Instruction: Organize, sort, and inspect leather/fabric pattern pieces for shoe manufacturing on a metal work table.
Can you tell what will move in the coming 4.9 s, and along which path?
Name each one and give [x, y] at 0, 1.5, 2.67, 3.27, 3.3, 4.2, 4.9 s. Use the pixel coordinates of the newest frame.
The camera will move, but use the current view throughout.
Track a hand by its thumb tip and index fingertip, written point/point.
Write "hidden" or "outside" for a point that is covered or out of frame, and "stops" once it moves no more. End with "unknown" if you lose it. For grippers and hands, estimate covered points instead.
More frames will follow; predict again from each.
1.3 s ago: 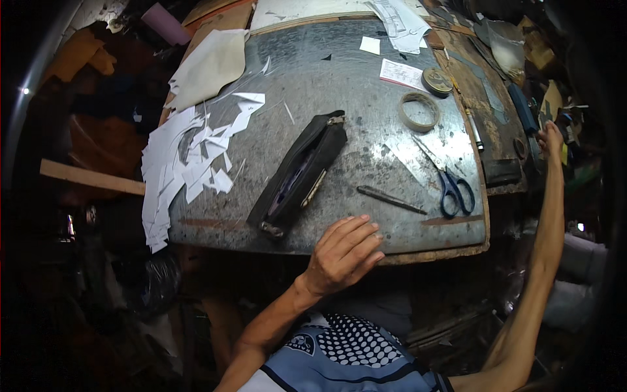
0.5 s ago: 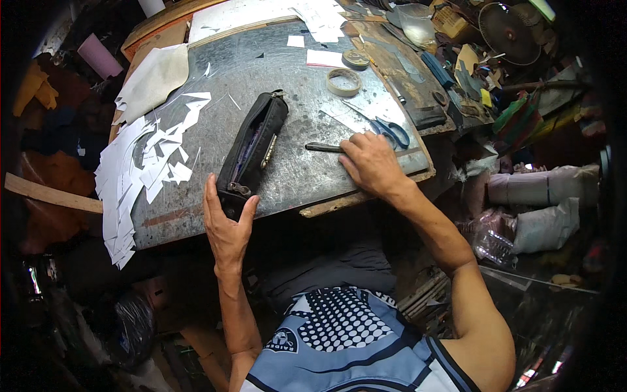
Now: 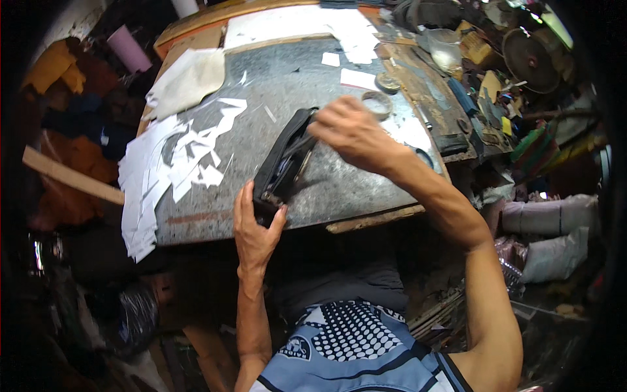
small square card: [331, 60] [328, 59] [362, 32] [363, 43] [362, 43] [324, 42] [307, 49]
clipped stack of paper patterns: [353, 35] [353, 35] [353, 35] [351, 40] [350, 40] [311, 52] [307, 61]
left hand: [279, 210]/[248, 182] [260, 220]/[225, 191] [268, 228]/[232, 200] [268, 234]/[232, 204] [268, 234]/[232, 204] [288, 42]/[296, 46] [294, 64]/[301, 61]
right hand: [325, 139]/[319, 134] [331, 67]/[327, 54] [371, 36]/[371, 35] [370, 42]/[372, 44] [368, 43]/[370, 45] [329, 35]/[328, 36] [306, 42]/[298, 38]

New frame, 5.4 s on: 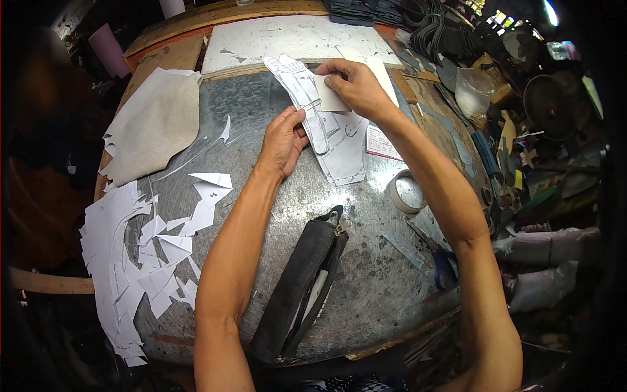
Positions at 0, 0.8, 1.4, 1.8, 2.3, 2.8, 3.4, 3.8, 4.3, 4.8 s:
small square card: [331, 94] [324, 99] [314, 101] [310, 102] [313, 106] [322, 109] [319, 107] [315, 105] [310, 100] hidden
clipped stack of paper patterns: [326, 125] [324, 124] [314, 122] [321, 124] [312, 125] [306, 130] [305, 128] [304, 123] [306, 122] [371, 27]
curved cream pattern piece: [372, 67] [372, 67] [361, 69] [363, 73] [356, 76] [338, 109] [331, 120] [331, 116] [332, 105] [388, 23]
left hand: [300, 109]/[312, 103] [310, 112]/[320, 109] [298, 112]/[308, 103] [289, 110]/[306, 102] [293, 110]/[303, 99] [301, 111]/[307, 97] [298, 111]/[303, 97] [297, 109]/[302, 96] [288, 103]/[293, 92] [307, 105]/[300, 99]
right hand: [325, 79]/[319, 75] [337, 92]/[337, 90] [370, 70]/[372, 68] [378, 77]/[387, 73] [383, 84]/[378, 72] [360, 113]/[352, 103] [348, 119]/[351, 107] [342, 118]/[342, 105] [339, 125]/[334, 115] [396, 32]/[392, 35]

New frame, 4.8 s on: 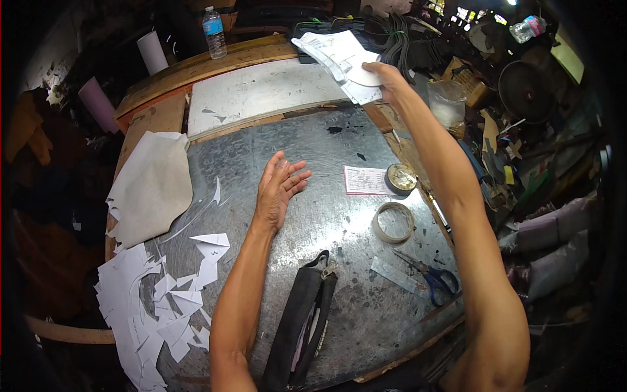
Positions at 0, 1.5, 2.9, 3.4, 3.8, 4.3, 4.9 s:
clipped stack of paper patterns: [338, 65] [348, 82] stops
bunch of white paper scraps: [188, 299] [188, 299] [188, 299] [188, 299] [188, 299] [188, 299] [212, 323]
small white paper scrap: hidden hidden hidden [176, 348] [345, 390] hidden hidden
left hand: [286, 161]/[281, 152] [313, 370]/[273, 348] [139, 311]/[128, 297] [173, 364]/[163, 342] [344, 389]/[348, 383] [229, 360]/[211, 352] [219, 293]/[194, 272]
right hand: [362, 65]/[359, 68] [382, 356]/[381, 352] [378, 351]/[378, 346] [355, 376]/[354, 363] [340, 374]/[329, 379] [365, 358]/[373, 371] [365, 354]/[369, 368]

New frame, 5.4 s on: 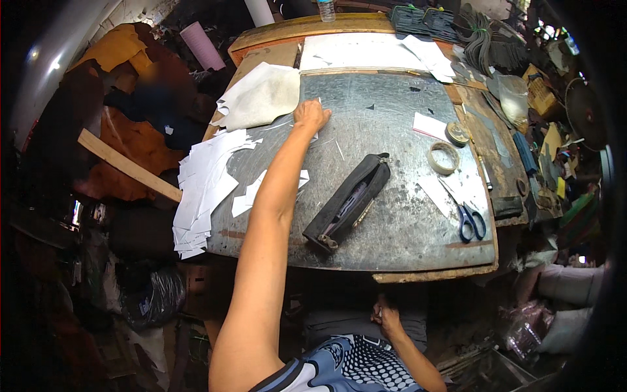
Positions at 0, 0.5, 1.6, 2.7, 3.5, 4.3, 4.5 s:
bunch of white paper scraps: [263, 188] [263, 188] [263, 188] [282, 198] [261, 198] [258, 182] [251, 186]
left hand: [324, 110]/[314, 103] [286, 125]/[287, 121] [317, 238]/[305, 191] [289, 190]/[265, 168] [286, 197]/[273, 173] [269, 180]/[260, 165] [260, 189]/[253, 178]
right hand: [380, 294]/[377, 311] [373, 295]/[374, 307] [372, 294]/[372, 308] [346, 143]/[341, 129] [281, 202]/[274, 174] [285, 167]/[279, 159] [276, 141]/[277, 153]

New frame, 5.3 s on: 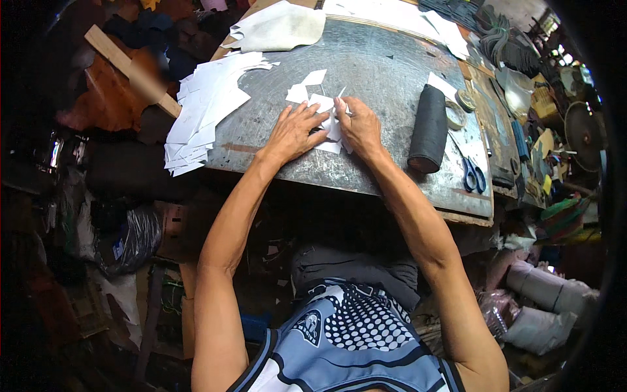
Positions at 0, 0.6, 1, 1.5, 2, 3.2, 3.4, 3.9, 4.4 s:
bunch of white paper scraps: [326, 120] [317, 128] [330, 137] [325, 132] [331, 144] [345, 129] [368, 112] [369, 128] [362, 120]
diamond-shaped paper scrap: [315, 77] [314, 79] [344, 127] [338, 116] [332, 104] stops
left hand: [327, 137]/[326, 115] [315, 95]/[305, 78] [324, 134]/[332, 125] [307, 118]/[301, 98] [321, 156]/[315, 129] [314, 145]/[313, 129] [329, 169]/[312, 131] [331, 126]/[324, 107] [325, 101]/[354, 99]
right hand: [338, 101]/[342, 106] [311, 160]/[318, 128] [325, 175]/[325, 152] [319, 152]/[336, 110] [327, 163]/[329, 120] [340, 125]/[337, 118] [358, 111]/[353, 106] [369, 98]/[358, 120] [355, 103]/[348, 100]

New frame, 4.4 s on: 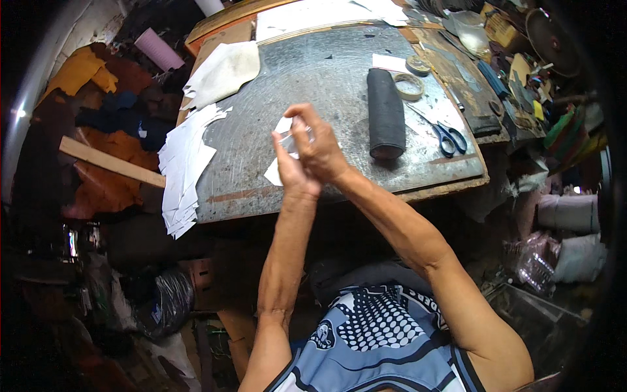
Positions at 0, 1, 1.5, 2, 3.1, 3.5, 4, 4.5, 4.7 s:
bunch of white paper scraps: [299, 140] [324, 135] hidden hidden hidden hidden hidden hidden hidden
angular white paper scraps: [273, 173] [273, 173] [273, 173] [273, 173] [273, 173] [273, 173] [289, 159] [287, 160] [292, 157]
left hand: [271, 132]/[299, 117] [323, 124]/[326, 124] [340, 122]/[328, 94] [396, 163]/[373, 118] [406, 239]/[403, 234] [288, 184]/[270, 165] [282, 184]/[277, 168] [271, 183]/[267, 169] [274, 181]/[269, 167]
right hand: [296, 124]/[290, 122] [341, 117]/[305, 112] [335, 128]/[315, 124] [410, 163]/[395, 185] [431, 262]/[431, 258] [437, 212]/[435, 210] [433, 142]/[437, 129] [389, 125]/[391, 107] [420, 132]/[419, 123]

